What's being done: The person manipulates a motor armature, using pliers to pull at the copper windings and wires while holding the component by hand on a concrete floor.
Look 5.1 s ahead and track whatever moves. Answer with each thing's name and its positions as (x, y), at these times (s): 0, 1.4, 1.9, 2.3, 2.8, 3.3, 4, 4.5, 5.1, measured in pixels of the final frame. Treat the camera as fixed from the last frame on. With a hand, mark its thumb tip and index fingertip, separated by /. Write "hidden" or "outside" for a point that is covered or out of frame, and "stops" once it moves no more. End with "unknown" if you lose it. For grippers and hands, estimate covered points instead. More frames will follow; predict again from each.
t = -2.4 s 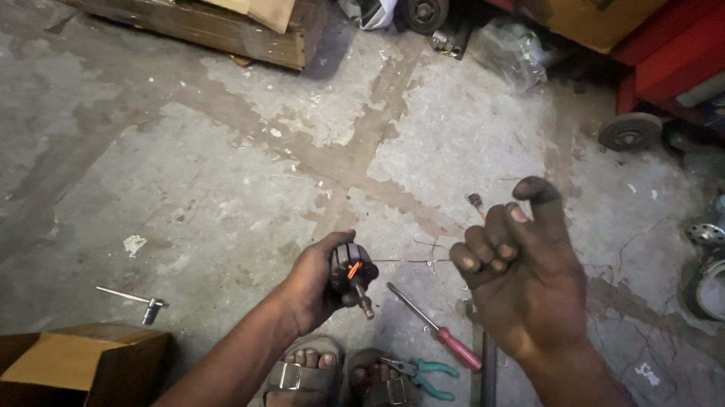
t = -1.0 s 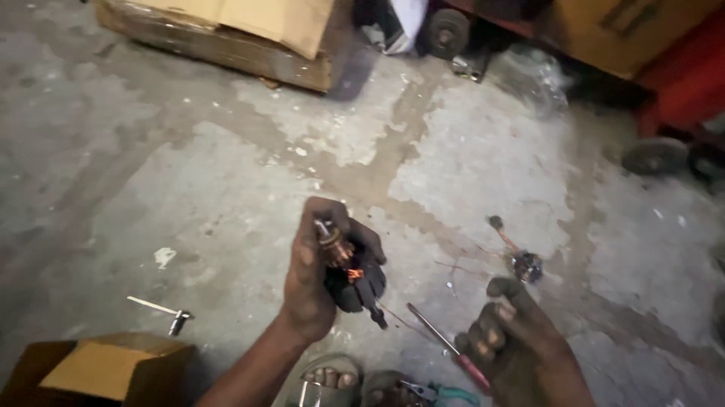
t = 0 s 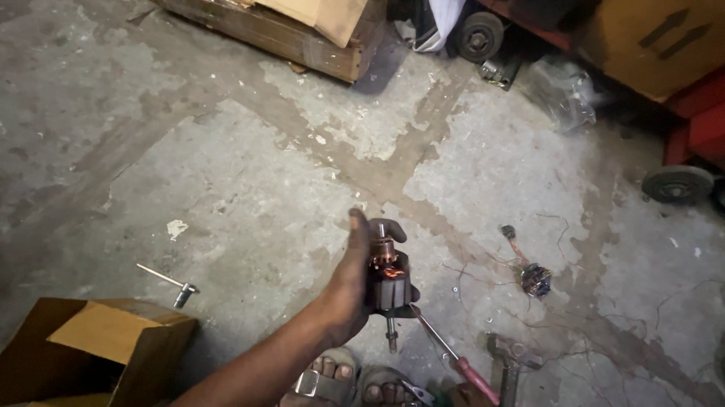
motor armature: (389, 285) (418, 311) (401, 297) (410, 308) (391, 302) (399, 303) (391, 295) (378, 297) (373, 268)
teal-handled needle-nose pliers: (424, 396) (485, 342) (460, 322) (459, 325) (450, 335) (454, 338) (449, 338) (436, 313) (442, 265)
left hand: (353, 215)/(401, 240) (424, 338)/(436, 248) (421, 328)/(429, 255) (426, 313)/(446, 281) (403, 316)/(430, 278) (416, 323)/(433, 271) (417, 318)/(413, 247) (392, 317)/(370, 243) (388, 272)/(400, 243)
right hand: (444, 372)/(454, 356) (502, 376)/(488, 349) (467, 333)/(464, 311) (450, 325)/(449, 307) (479, 357)/(462, 328) (454, 357)/(451, 336) (450, 361)/(447, 316) (462, 350)/(420, 294) (470, 290)/(420, 250)

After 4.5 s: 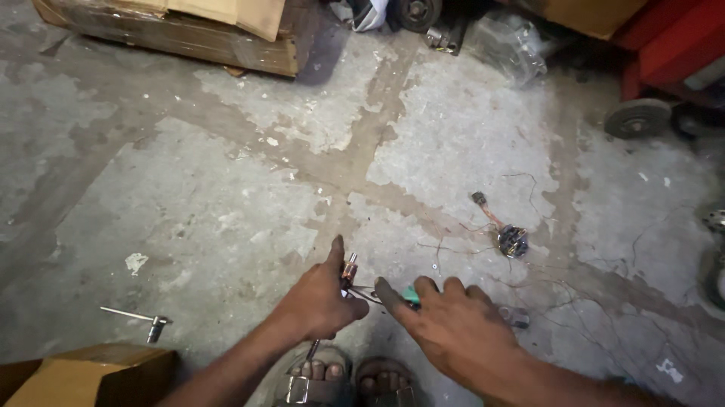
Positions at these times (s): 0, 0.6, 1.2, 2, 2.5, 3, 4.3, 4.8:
motor armature: (342, 292) (330, 264) (358, 285) (360, 293) (361, 287) (360, 278) (366, 282) (361, 275)
teal-handled needle-nose pliers: (402, 296) (397, 247) (484, 293) (445, 311) (425, 312) (433, 318) (446, 316) (455, 364)
left hand: (358, 308)/(328, 238) (343, 266)/(355, 233) (373, 309)/(395, 232) (374, 312)/(403, 241) (381, 308)/(386, 255) (387, 300)/(376, 235) (387, 308)/(379, 221) (351, 245)/(363, 215)
right hand: (429, 328)/(381, 281) (426, 268)/(370, 237) (491, 327)/(485, 288) (453, 343)/(434, 311) (432, 335)/(434, 321) (445, 353)/(445, 340) (467, 338)/(461, 333) (458, 378)/(448, 349)

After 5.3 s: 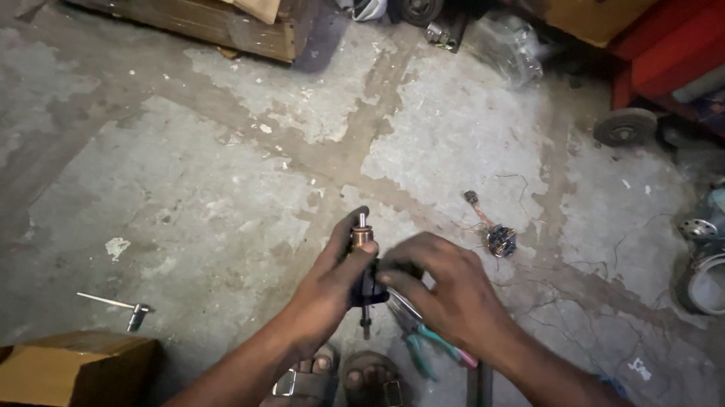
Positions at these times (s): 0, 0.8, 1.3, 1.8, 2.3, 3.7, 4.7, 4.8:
motor armature: (366, 275) (358, 281) (322, 235) (370, 219) (446, 92) (287, 109) (321, 176) (319, 159)
thin copper wire strand: hidden (432, 235) (370, 298) (479, 189) hidden (374, 192) (371, 207) (362, 277)
left hand: (369, 241)/(366, 214) (371, 243)/(373, 240) (318, 191)/(315, 189) (392, 191)/(383, 191) (467, 97)/(450, 74) (280, 59)/(287, 69) (344, 124)/(338, 129) (321, 99)/(321, 113)
right hand: (387, 279)/(385, 260) (510, 231)/(497, 219) (457, 377)/(449, 370) (566, 194)/(547, 180) (433, 155)/(424, 124) (515, 282)/(517, 293) (416, 218)/(401, 224) (416, 309)/(401, 299)

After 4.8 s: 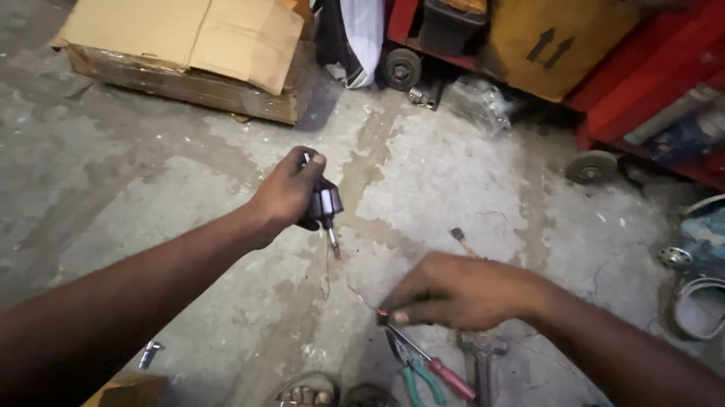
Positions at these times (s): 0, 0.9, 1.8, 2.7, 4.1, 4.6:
motor armature: (322, 203) (294, 191) (348, 189) (351, 200) (283, 206) (286, 179)
thin copper wire strand: (360, 296) (411, 234) (381, 201) (426, 210) hidden (402, 239)
left hand: (322, 157)/(322, 168) (294, 138)/(306, 156) (333, 131)/(351, 142) (349, 153)/(361, 163) (292, 175)/(285, 178) (275, 130)/(291, 143)
right hand: (405, 319)/(395, 316) (491, 262)/(481, 254) (402, 203)/(395, 207) (478, 207)/(472, 208) (541, 235)/(531, 239) (530, 287)/(522, 287)

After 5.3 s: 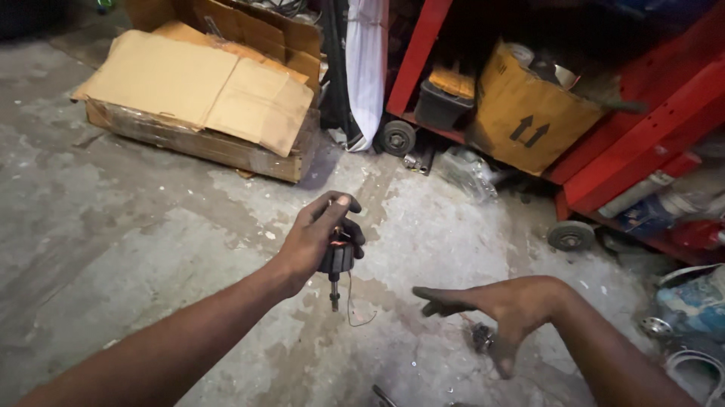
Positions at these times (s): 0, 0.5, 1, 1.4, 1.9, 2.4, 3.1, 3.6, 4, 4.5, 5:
motor armature: (336, 256) (345, 262) (336, 240) (332, 263) (322, 246) (289, 232) (349, 271) (357, 298) (359, 276) (353, 305) (356, 306)
thin copper wire strand: (358, 321) (375, 260) (360, 309) (375, 297) (392, 284) (407, 271) (368, 267) (386, 271) (380, 275) hidden hidden
left hand: (346, 198)/(357, 213) (356, 212)/(379, 228) (328, 190)/(341, 207) (349, 214)/(351, 234) (332, 205)/(335, 227) (304, 197)/(297, 214) (363, 223)/(370, 235) (377, 235)/(380, 276) (367, 214)/(382, 249) (376, 244)/(412, 279) (371, 240)/(401, 281)
right hand: (497, 382)/(413, 288) (394, 253)/(390, 263) (385, 342)/(386, 341) (468, 219)/(468, 221) (513, 276)/(504, 273) (556, 325)/(553, 337) (370, 276)/(368, 256) (390, 275)/(389, 259) (389, 289)/(381, 274) (490, 287)/(483, 282) (503, 327)/(491, 323)

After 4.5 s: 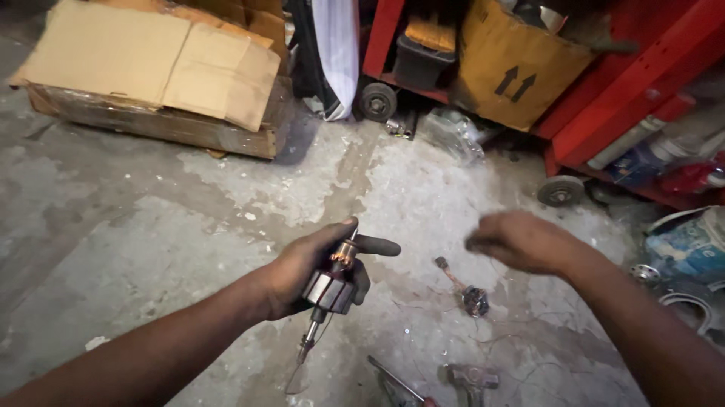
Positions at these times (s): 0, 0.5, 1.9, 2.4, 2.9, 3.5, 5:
motor armature: (332, 287) (335, 289) (323, 345) (333, 350) (334, 363) stops
teal-handled needle-nose pliers: (394, 392) (394, 392) (394, 392) (399, 402) (373, 357) (372, 345) (382, 338)
left hand: (350, 220)/(394, 253) (345, 216)/(381, 258) (313, 296)/(331, 307) (309, 284)/(355, 295) (304, 305)/(375, 297) (308, 294)/(381, 309) (300, 312)/(379, 308)
right hand: (477, 250)/(470, 246) (493, 287)/(480, 284) outside/(418, 402) outside outside/(427, 384) outside/(416, 387) outside/(411, 398)

